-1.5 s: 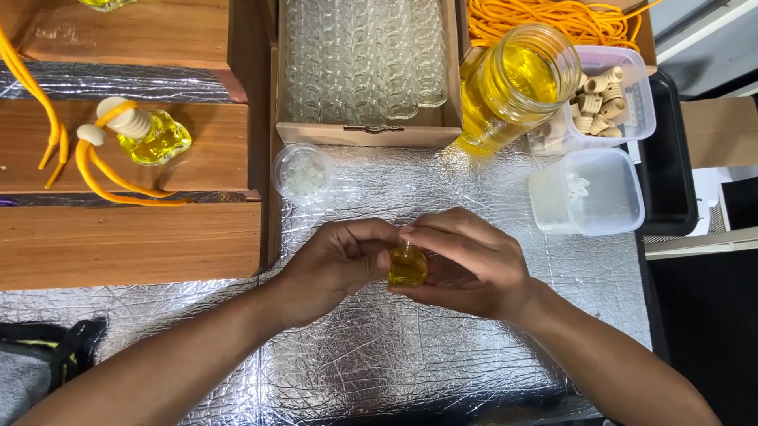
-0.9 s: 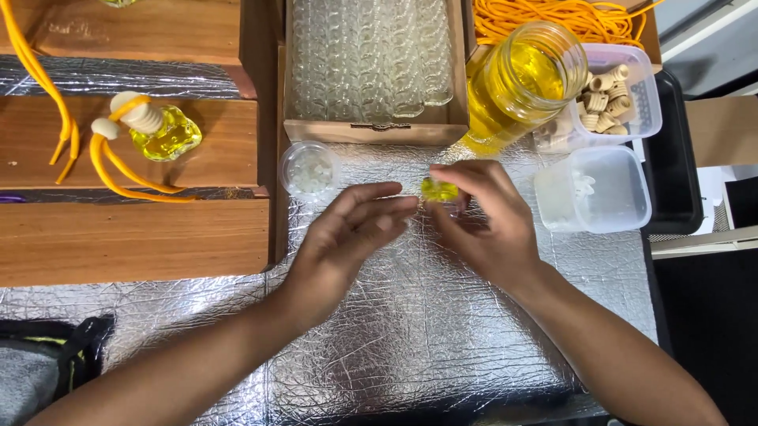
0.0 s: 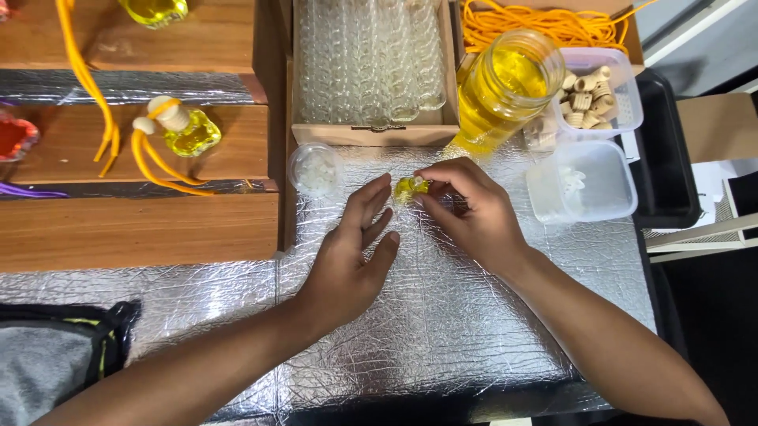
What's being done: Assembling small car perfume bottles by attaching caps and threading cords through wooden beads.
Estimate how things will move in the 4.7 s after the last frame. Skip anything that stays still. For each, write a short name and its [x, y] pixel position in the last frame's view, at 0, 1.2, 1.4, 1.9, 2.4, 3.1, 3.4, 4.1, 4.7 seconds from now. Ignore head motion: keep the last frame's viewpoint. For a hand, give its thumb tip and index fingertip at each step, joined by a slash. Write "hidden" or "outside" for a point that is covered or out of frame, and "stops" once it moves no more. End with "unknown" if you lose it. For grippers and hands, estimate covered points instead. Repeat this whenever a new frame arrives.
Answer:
small glass bottle of yellow perfume: [411, 188] [414, 193] [414, 195] [445, 175] [447, 204] [479, 168] [429, 211] stops
dark grey folded cloth: [59, 361] [60, 354] [202, 325] [450, 300] [410, 260] [449, 241] [433, 246] [414, 257] [419, 254]
left hand: [393, 239]/[388, 179] [121, 407]/[78, 380] [249, 395]/[214, 369] [436, 366]/[449, 316] [415, 273]/[411, 273] [399, 230]/[413, 220] [403, 234]/[389, 202] [392, 214]/[380, 211] [412, 227]/[395, 204]
right hand: [421, 197]/[419, 172] [418, 219]/[423, 177] [417, 220]/[422, 180] [450, 191]/[457, 167] [448, 222]/[442, 194] [481, 182]/[475, 151] [434, 208]/[420, 199] [422, 226]/[412, 197] [432, 215]/[430, 195]

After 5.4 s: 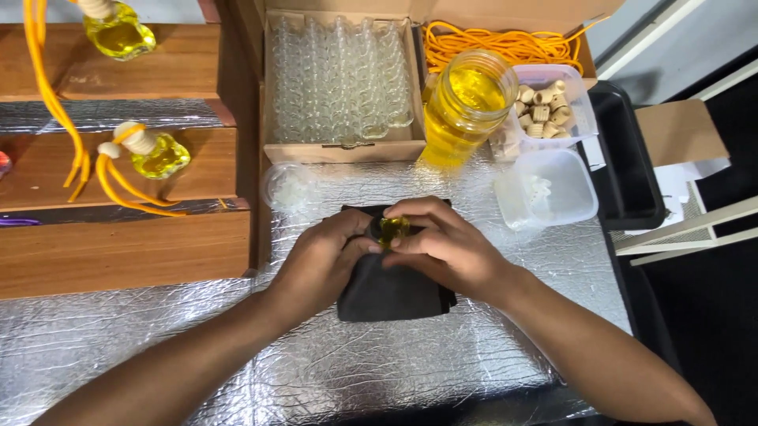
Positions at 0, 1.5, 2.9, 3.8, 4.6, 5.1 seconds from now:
small glass bottle of yellow perfume: [393, 228] [389, 225] [379, 241] [375, 250] [390, 246] [383, 248]
dark grey folded cloth: [394, 270] [391, 264] [380, 278] [377, 277] [384, 278] [384, 276]
left hand: [379, 238]/[378, 229] [361, 224]/[373, 217] [353, 223]/[364, 233] [369, 221]/[386, 224] [381, 241]/[380, 236] [375, 237]/[378, 230]
right hand: [392, 255]/[387, 242] [392, 236]/[386, 205] [385, 249]/[374, 223] [375, 267]/[378, 237] [402, 247]/[388, 231] [399, 236]/[382, 220]

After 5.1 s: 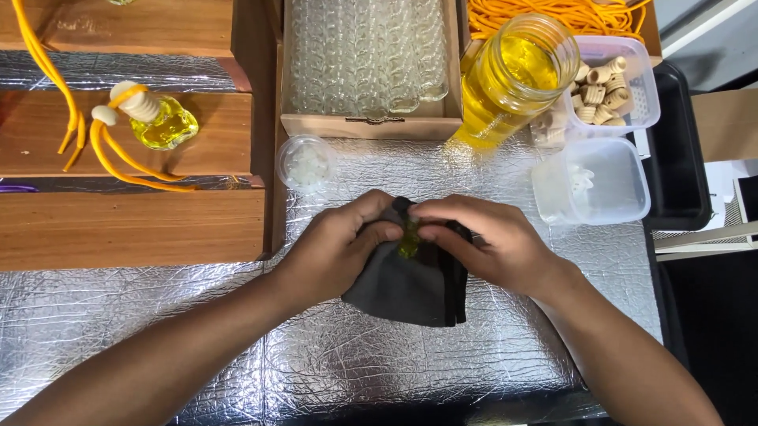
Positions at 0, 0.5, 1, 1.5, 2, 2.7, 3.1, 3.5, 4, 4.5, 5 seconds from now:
small glass bottle of yellow perfume: [409, 240] [409, 243] [410, 246] [417, 243] [416, 245] [409, 243] [406, 246] [411, 237] [418, 225] [421, 218] [410, 220]
left hand: [400, 226]/[403, 219] [417, 252]/[401, 222] [409, 271]/[408, 229] [423, 250]/[417, 220] [405, 222]/[408, 240] [406, 227]/[400, 225] [404, 233]/[408, 218] [407, 245]/[409, 220] [408, 237]/[413, 215] [411, 225]/[419, 210] [397, 225]/[409, 214]
right hand: [427, 228]/[410, 210] [428, 237]/[423, 213] [418, 252]/[413, 232] [426, 238]/[425, 224] [425, 241]/[433, 241] [418, 254]/[424, 255] [417, 255]/[425, 254] [419, 250]/[427, 248] [426, 237]/[425, 238] [444, 234]/[430, 224] [438, 228]/[425, 217]

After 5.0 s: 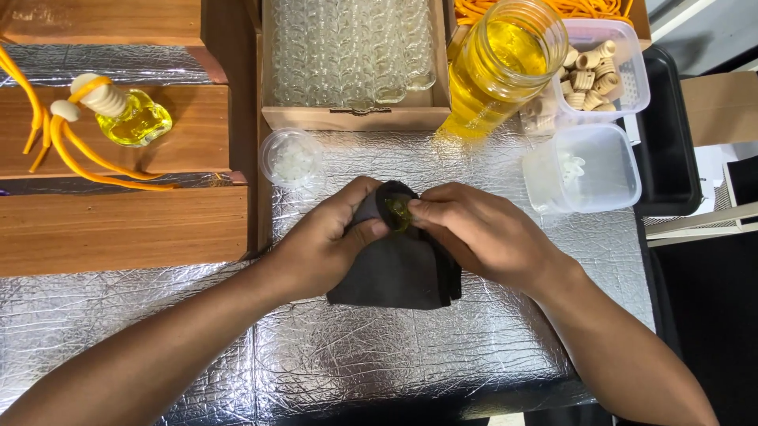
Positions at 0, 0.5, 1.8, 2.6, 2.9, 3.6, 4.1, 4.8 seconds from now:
small glass bottle of yellow perfume: [399, 212] [400, 210] [408, 211] [411, 221] [445, 158] [414, 161] stops
dark grey folded cloth: [396, 253] [379, 251] [367, 262] [386, 263] [402, 276] [389, 297] [433, 283] [472, 276]
left hand: [385, 217]/[398, 206] [375, 198]/[392, 210] [394, 227]/[391, 218] [388, 208]/[394, 228] [388, 237]/[420, 224] [379, 276]/[413, 229] [391, 231]/[409, 214] [408, 285]/[437, 264]
right hand: [427, 219]/[414, 209] [424, 213]/[410, 197] [432, 213]/[409, 203] [443, 210]/[425, 202] [480, 157]/[469, 138] [446, 157]/[422, 130] [422, 219]/[416, 216] [424, 203]/[426, 184]

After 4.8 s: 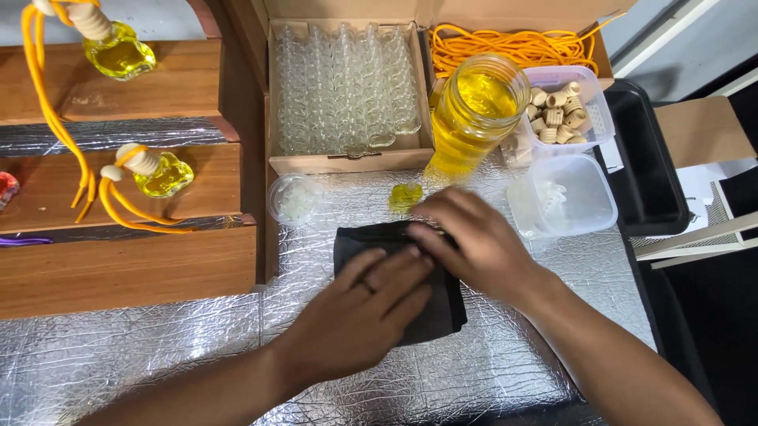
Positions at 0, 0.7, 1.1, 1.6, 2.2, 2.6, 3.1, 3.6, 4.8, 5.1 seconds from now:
dark grey folded cloth: [399, 282] [387, 359] [230, 379] [182, 362] [127, 344] stops
left hand: [402, 311]/[427, 290] [396, 384]/[427, 322] [247, 402]/[277, 368] unknown
right hand: [411, 234]/[412, 217] [409, 208]/[411, 184] [410, 213]/[407, 178] [407, 207]/[406, 174] [655, 311]/[618, 274] outside [715, 221]/[729, 224] [712, 217]/[715, 217] [746, 217]/[738, 219] outside

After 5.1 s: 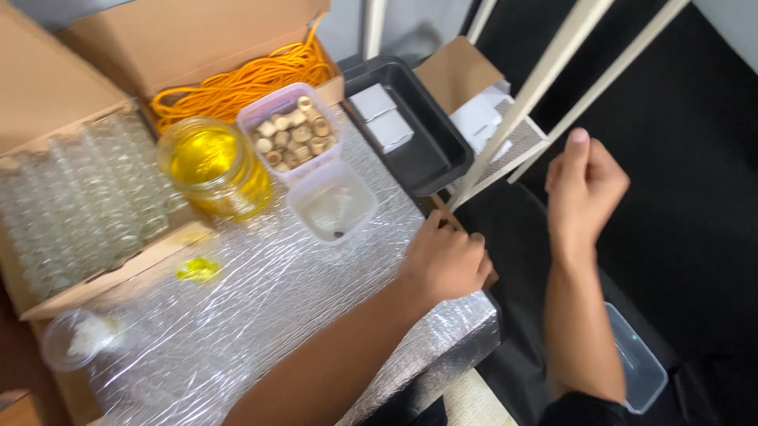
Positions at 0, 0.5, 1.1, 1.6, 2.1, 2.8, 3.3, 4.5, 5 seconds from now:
ribbed wooden bottle cap: hidden hidden hidden [234, 182] [204, 343] [201, 339] [203, 346] [207, 339] [195, 342]
left hand: [480, 254]/[473, 255] [478, 261]/[466, 278] [481, 263]/[480, 265] [342, 370]/[364, 353] [203, 372]/[186, 348] [192, 359]/[196, 337] [190, 357]/[188, 334] [197, 354]/[213, 345] [197, 358]/[193, 342]
right hand: [576, 133]/[553, 172] [289, 140]/[292, 126] [317, 116]/[295, 112] [238, 174]/[239, 178] [206, 328]/[212, 333] [221, 328]/[226, 335] [219, 343]/[217, 333] [225, 330]/[211, 326] [220, 344]/[198, 331]

